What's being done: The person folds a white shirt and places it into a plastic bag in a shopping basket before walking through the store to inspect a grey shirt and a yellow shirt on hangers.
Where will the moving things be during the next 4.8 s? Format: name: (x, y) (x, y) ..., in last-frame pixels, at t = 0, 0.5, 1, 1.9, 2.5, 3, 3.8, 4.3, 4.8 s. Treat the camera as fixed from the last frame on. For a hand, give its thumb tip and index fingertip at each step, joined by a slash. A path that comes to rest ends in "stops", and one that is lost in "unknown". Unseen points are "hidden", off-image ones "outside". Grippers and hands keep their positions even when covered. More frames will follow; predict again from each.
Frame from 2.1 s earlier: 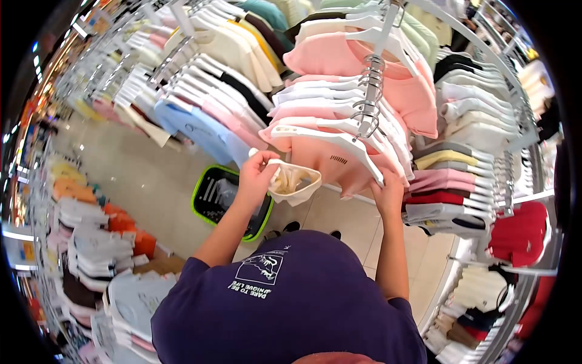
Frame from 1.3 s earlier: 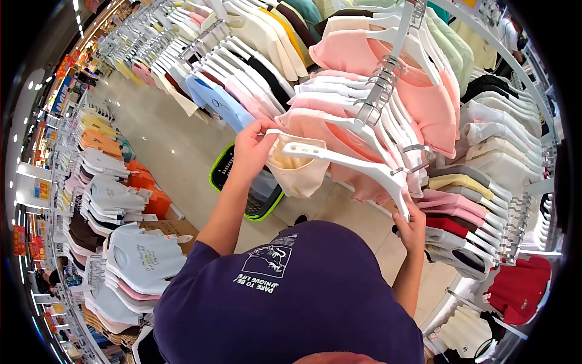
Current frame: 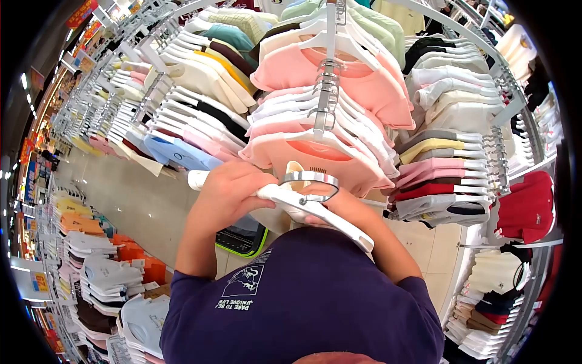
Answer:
cream T-shirt: (291, 207) (274, 196) (279, 194) (304, 193) (306, 184) (307, 187) (306, 180) stops
white plastic hanger: (305, 206) (258, 161) (252, 166) (317, 167) (315, 160) stops
left hand: (272, 203)/(271, 182) (231, 177)/(227, 160) (228, 182)/(225, 166) (298, 174)/(298, 160) (273, 166)/(274, 155) (259, 168)/(258, 155) (247, 171)/(239, 149) (238, 190)/(230, 171) (257, 185)/(251, 164)
right hand: (312, 212)/(301, 201) (335, 200)/(336, 185) (350, 198)/(350, 190) (348, 185)/(353, 177) (346, 182)/(351, 175) (361, 192)/(366, 177) (387, 157)/(387, 149) (352, 137)/(357, 124) (356, 145)/(358, 128)

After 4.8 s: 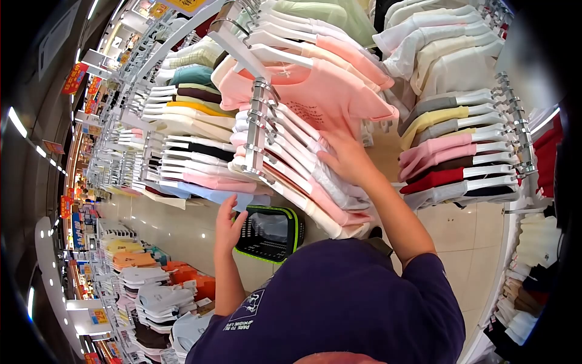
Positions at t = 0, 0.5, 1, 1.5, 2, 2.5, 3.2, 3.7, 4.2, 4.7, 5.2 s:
cream T-shirt: (296, 202) (296, 202) (296, 202) (296, 202) (285, 220) (290, 220) (297, 206) (296, 209) (300, 219) (290, 197) (293, 201)
white plastic hanger: (277, 182) (277, 182) (277, 182) (277, 182) (268, 194) (272, 198) (280, 192) (278, 195) (276, 192) (283, 182) (284, 177)
left hand: (244, 213)/(235, 196) (249, 216)/(240, 198) (246, 225)/(238, 209) (246, 225)/(238, 209) (245, 217)/(233, 199) (270, 208)/(259, 175) (279, 199)/(267, 171) (283, 201)/(266, 172) (276, 200)/(266, 171) (276, 185)/(267, 151) (281, 186)/(265, 158)
right hand: (322, 155)/(322, 134) (338, 149)/(336, 134) (334, 155)/(333, 140) (318, 195)/(310, 159) (305, 215)/(294, 193) (308, 218)/(299, 200) (326, 203)/(338, 167) (316, 224)/(317, 202) (315, 228)/(320, 196) (318, 222)/(328, 180) (322, 205)/(337, 166)

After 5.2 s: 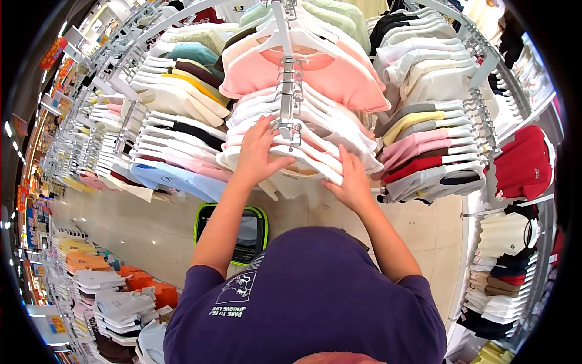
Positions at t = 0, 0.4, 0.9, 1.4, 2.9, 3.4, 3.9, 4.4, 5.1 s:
light grey T-shirt: (429, 185) (429, 185) (429, 185) (429, 185) (431, 180) (465, 206) (437, 243) (336, 275) (304, 255)
white plastic hanger: (467, 169) (467, 169) (467, 169) (467, 169) (487, 119) (517, 124) (506, 111) (415, 110) (396, 109)
left hand: (292, 161)/(277, 132) (291, 162)/(277, 135) (289, 165)/(276, 135) (249, 209)/(233, 193) (298, 246)/(294, 225) (374, 239)/(372, 198) (309, 248)/(306, 212) (180, 280)/(174, 264) (172, 259)/(167, 249)
right hand: (326, 183)/(343, 146) (323, 185)/(342, 148) (343, 153)/(346, 138) (331, 150)/(334, 130) (500, 202)/(509, 190) (533, 240)/(538, 224) (528, 262)/(537, 242) (464, 266)/(472, 239) (432, 253)/(434, 228)

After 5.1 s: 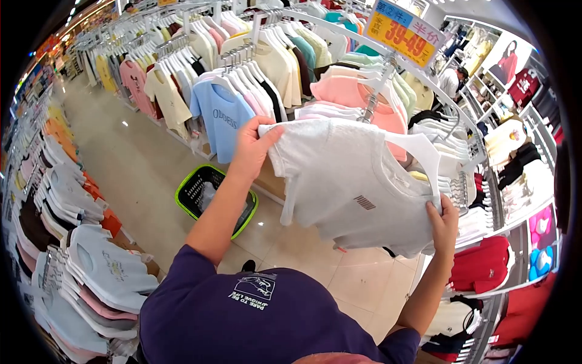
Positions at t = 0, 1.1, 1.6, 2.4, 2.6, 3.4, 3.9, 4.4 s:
light grey T-shirt: (353, 189) (349, 174) (331, 161) (346, 173) (348, 172) (345, 170) (350, 176) (337, 180)
white plastic hanger: (418, 148) (396, 86) (376, 69) (381, 81) (379, 80) (386, 93) (390, 103) (395, 119)
left hand: (281, 131)/(278, 125) (337, 92)/(335, 74) (325, 77)/(321, 63) (330, 89)/(327, 76) (328, 88)/(324, 75) (331, 95)/(329, 81) (334, 102)/(334, 81) (282, 178)/(286, 164)
right hand: (430, 204)/(431, 193) (419, 225)/(406, 201) (329, 240)/(326, 240) (384, 201)/(370, 209) (385, 199)/(371, 208) (422, 194)/(437, 181) (421, 175)/(431, 158) (418, 185)/(426, 172)

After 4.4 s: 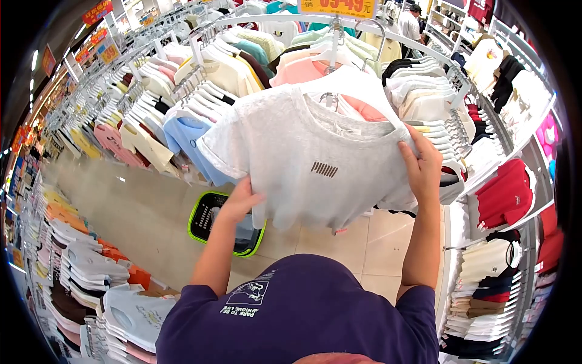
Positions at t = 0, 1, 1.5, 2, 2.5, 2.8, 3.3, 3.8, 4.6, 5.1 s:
light grey T-shirt: (318, 168) (302, 187) (292, 199) (274, 232) (260, 228) (268, 205) (278, 201) (234, 223) (237, 221) (233, 214)
white plastic hanger: (353, 84) (328, 116) (312, 148) (298, 186) (291, 176) (313, 163) (408, 138) (322, 132) (317, 123) (321, 123)
left hand: (264, 186)/(265, 170) (226, 168)/(217, 158) (268, 172)/(267, 156) (262, 202)/(258, 190) (228, 195)/(224, 192) (215, 178)/(213, 176) (229, 170)/(226, 171) (232, 190)/(229, 190) (217, 196)/(216, 196) (223, 182)/(220, 183)
right hand: (402, 143)/(406, 127) (380, 162)/(382, 145) (362, 184)/(362, 160) (314, 183)/(307, 175) (301, 177)/(301, 171) (328, 161)/(328, 153) (420, 139)/(402, 130) (340, 128)/(342, 124) (325, 119)/(328, 117) (316, 150)/(324, 142)

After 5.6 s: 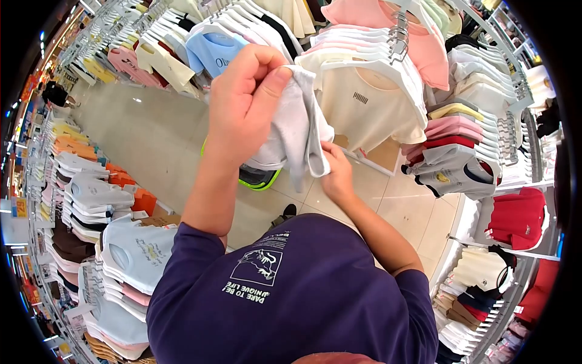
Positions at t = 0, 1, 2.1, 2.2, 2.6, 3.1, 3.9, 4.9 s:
light grey T-shirt: (296, 127) (354, 130) (349, 159) (339, 152) (317, 123) (377, 141) (303, 146) (301, 155)
left hand: (280, 67)/(278, 70) (308, 95)/(323, 82) (363, 110)/(358, 88) (353, 101)/(347, 85) (331, 90)/(317, 82) (335, 126)/(332, 61) (291, 156)/(306, 130) (294, 173)/(293, 146)
right hand: (318, 163)/(319, 147) (400, 95)/(387, 98) (359, 120)/(345, 105) (345, 126)/(346, 94) (359, 106)/(358, 100) (378, 107)/(367, 80) (347, 116)/(324, 116) (337, 136)/(336, 117)

